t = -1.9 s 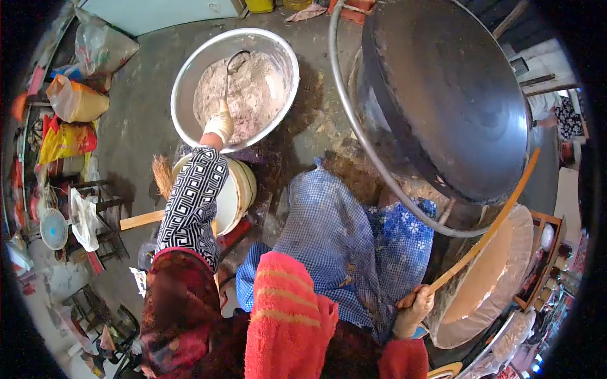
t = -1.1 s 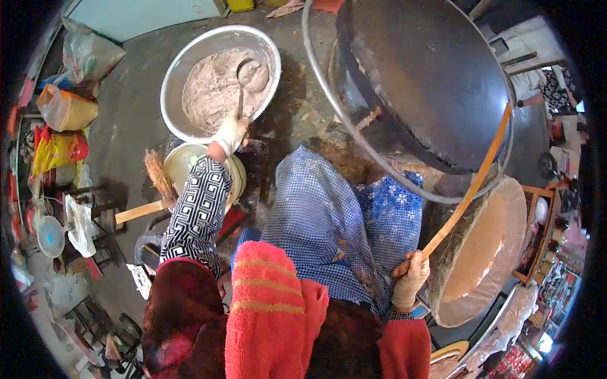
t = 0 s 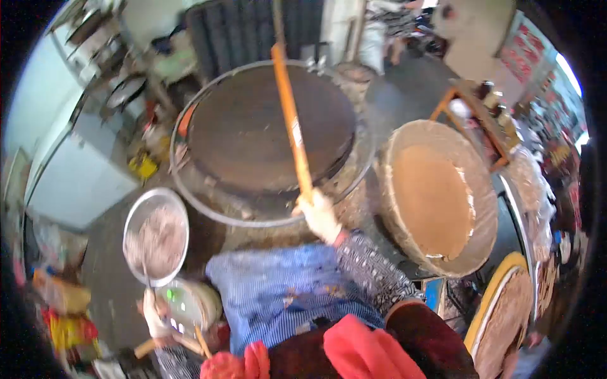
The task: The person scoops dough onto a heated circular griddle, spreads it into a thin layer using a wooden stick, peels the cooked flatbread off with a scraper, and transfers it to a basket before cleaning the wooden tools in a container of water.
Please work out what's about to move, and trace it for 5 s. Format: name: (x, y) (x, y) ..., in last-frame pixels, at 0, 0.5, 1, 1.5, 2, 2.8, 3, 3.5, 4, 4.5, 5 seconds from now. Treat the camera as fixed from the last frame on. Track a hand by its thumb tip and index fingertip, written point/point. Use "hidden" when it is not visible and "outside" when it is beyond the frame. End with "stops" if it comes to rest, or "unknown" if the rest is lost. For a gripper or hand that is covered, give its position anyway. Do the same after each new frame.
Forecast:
metal ladle with blue handle: (147, 275) (198, 178) (274, 171) (251, 150) (160, 263) (172, 279) stops
long wooden spreading stick: (292, 123) (321, 129) (326, 130) (351, 160) (284, 170) (275, 165) (285, 153) (302, 147) (319, 154) (321, 146) (293, 162)
lump of pale dough: hidden (213, 136) (302, 149) (298, 157) (298, 157) (298, 157) (302, 155) (308, 149) (314, 152) (313, 148) (301, 152)
left hand: (148, 293)/(158, 293) (208, 241)/(195, 219) (240, 215)/(245, 193) (260, 210)/(248, 193) (173, 286)/(163, 278) (273, 238)/(264, 221) (288, 235)/(275, 218) (286, 242)/(272, 220) (283, 240)/(274, 220) (269, 238)/(254, 219) (252, 235)/(240, 218)
right hand: (300, 199)/(302, 200) (323, 188)/(324, 187) (322, 187)/(326, 182) (346, 188)/(340, 194) (320, 204)/(329, 206) (313, 197)/(322, 198) (318, 189)/(327, 193) (328, 185)/(335, 187) (346, 192)/(347, 193) (347, 182)/(351, 185) (334, 194)/(342, 195)

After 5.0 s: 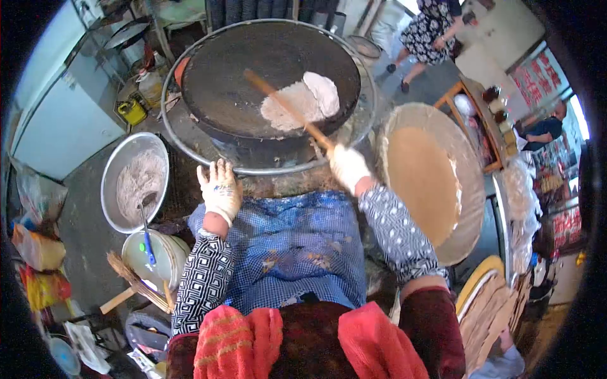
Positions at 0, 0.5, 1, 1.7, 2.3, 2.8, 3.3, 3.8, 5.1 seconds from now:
long wooden spreading stick: (292, 112) (323, 96) (316, 98) (316, 95) (311, 95) (312, 99) (286, 106) (316, 92) (305, 94)
round rotating griddle with metal ring: (270, 81) (272, 77) (270, 77) (269, 94) (265, 85) (266, 77) stops
lump of pale dough: (303, 101) (302, 102) (290, 106) (282, 109) (272, 107) (268, 106) (260, 107) (263, 104) (255, 103)
left hand: (236, 183)/(226, 164) (218, 177)/(208, 160) (245, 188)/(235, 165) (221, 178)/(213, 159) (262, 191)/(255, 172) (241, 186)/(233, 164) (222, 176)/(214, 157) (205, 167)/(194, 150) (220, 173)/(209, 156)
right hand: (330, 152)/(338, 155) (348, 139)/(355, 143) (344, 138)/(352, 141) (342, 135)/(350, 139) (336, 136)/(344, 140) (344, 139)/(351, 146) (328, 147)/(339, 148) (338, 134)/(347, 140) (337, 136)/(347, 141)

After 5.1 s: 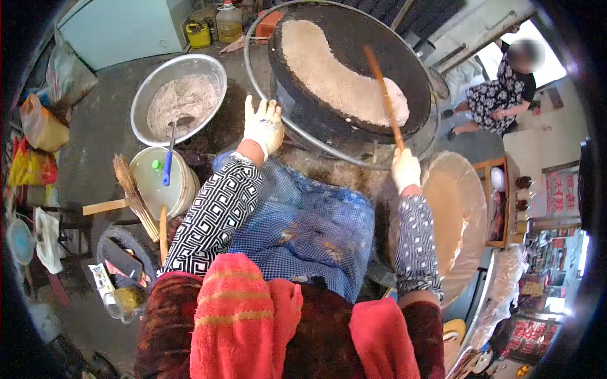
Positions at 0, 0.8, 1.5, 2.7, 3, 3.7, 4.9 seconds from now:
long wooden spreading stick: (387, 99) (394, 110) (392, 104) (380, 108) (393, 107) (372, 113) (393, 107)
round rotating griddle with metal ring: (351, 68) (356, 73) (368, 66) stops
lump of pale dough: (341, 83) (340, 83) (344, 82) (339, 81) (343, 80) (333, 74) (338, 78)
left hand: (280, 128)/(277, 107) (299, 149)/(299, 126) (281, 133)/(279, 113) (309, 155)/(313, 135) (300, 148)/(301, 129) (306, 144)/(305, 123) (288, 139)/(289, 120)
right hand: (397, 149)/(401, 158) (397, 156)/(401, 163) (400, 155)/(403, 162) (393, 160)/(397, 166) (397, 156)/(400, 163) (388, 166)/(393, 170) (398, 158)/(403, 164)

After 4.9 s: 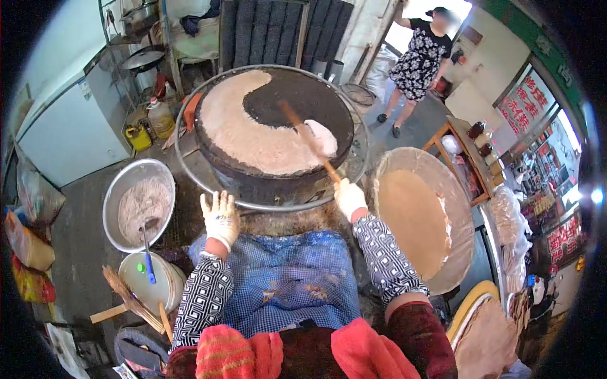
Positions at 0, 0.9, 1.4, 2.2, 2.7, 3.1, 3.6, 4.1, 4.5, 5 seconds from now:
round rotating griddle with metal ring: (275, 123) (278, 123) (275, 123) (274, 123) (268, 125) (266, 126) (264, 129) (262, 136) (262, 146) (265, 139)
left hand: (235, 212)/(230, 196) (246, 220)/(239, 200) (231, 211)/(225, 195) (250, 211)/(241, 188) (259, 227)/(252, 204) (245, 220)/(236, 201) (222, 210)/(213, 191) (252, 222)/(246, 204) (239, 222)/(232, 202) (226, 212)/(219, 194)

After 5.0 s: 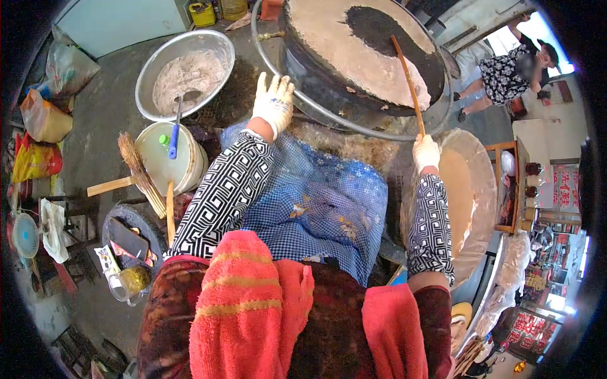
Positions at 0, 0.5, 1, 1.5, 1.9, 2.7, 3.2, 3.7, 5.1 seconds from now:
long wooden spreading stick: (412, 86) (390, 83) (413, 81) (411, 86) (399, 72) (408, 79) (403, 82) (395, 78) (386, 101)
round rotating griddle with metal ring: (365, 49) (367, 44) (370, 43) (368, 43) (360, 42) (371, 43) (370, 40) (374, 42) (388, 40)
lump of pale dough: (346, 54) (343, 48) (347, 50) (346, 48) (342, 50) (355, 56) (355, 53) (355, 55) (373, 57)
left hand: (288, 104)/(289, 83) (316, 132)/(316, 105) (300, 115)/(301, 91) (288, 100)/(283, 75) (312, 120)/(314, 100) (289, 102)/(288, 78) (332, 134)/(337, 114) (318, 122)/(321, 104) (325, 133)/(326, 109)
right hand: (418, 137)/(422, 145) (405, 138)/(410, 145) (414, 129)/(418, 137) (416, 133)/(420, 141) (409, 126)/(414, 134) (412, 124)/(416, 131) (413, 132)/(417, 139) (408, 128)/(411, 135) (403, 157)/(407, 162)

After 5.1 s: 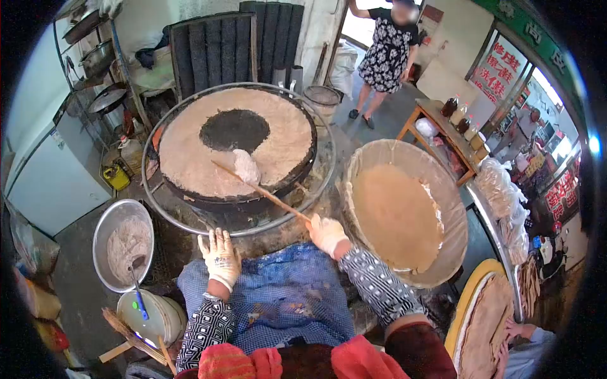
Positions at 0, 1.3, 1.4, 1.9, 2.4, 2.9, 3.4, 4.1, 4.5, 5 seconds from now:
long wooden spreading stick: (265, 192) (250, 166) (255, 172) (234, 164) (260, 158) (255, 156) (259, 150) (270, 149) (265, 147) (273, 153)
round rotating griddle with metal ring: (235, 142) (244, 143) (237, 142) (217, 150) (213, 152) (213, 158) (215, 153) (213, 153) (219, 145) (224, 137)
lump of pale dough: (232, 166) (240, 157) (233, 156) (218, 159) (226, 154) (228, 160) (226, 154) (227, 152) (225, 146) (231, 142)
left hand: (236, 250)/(225, 231) (213, 245)/(201, 226) (207, 244)/(197, 226) (185, 238)/(175, 222) (228, 247)/(217, 230) (204, 245)/(196, 228) (175, 227)/(167, 212) (216, 245)/(206, 227) (188, 234)/(181, 219) (228, 239)/(220, 223)
right hand: (308, 225)/(316, 225) (283, 205)/(285, 204) (288, 203)/(289, 204) (274, 195)/(283, 194) (295, 191)/(303, 191) (292, 187)/(302, 189) (294, 183)/(304, 183) (303, 179)/(313, 181) (296, 179)/(306, 180) (302, 183)/(311, 184)

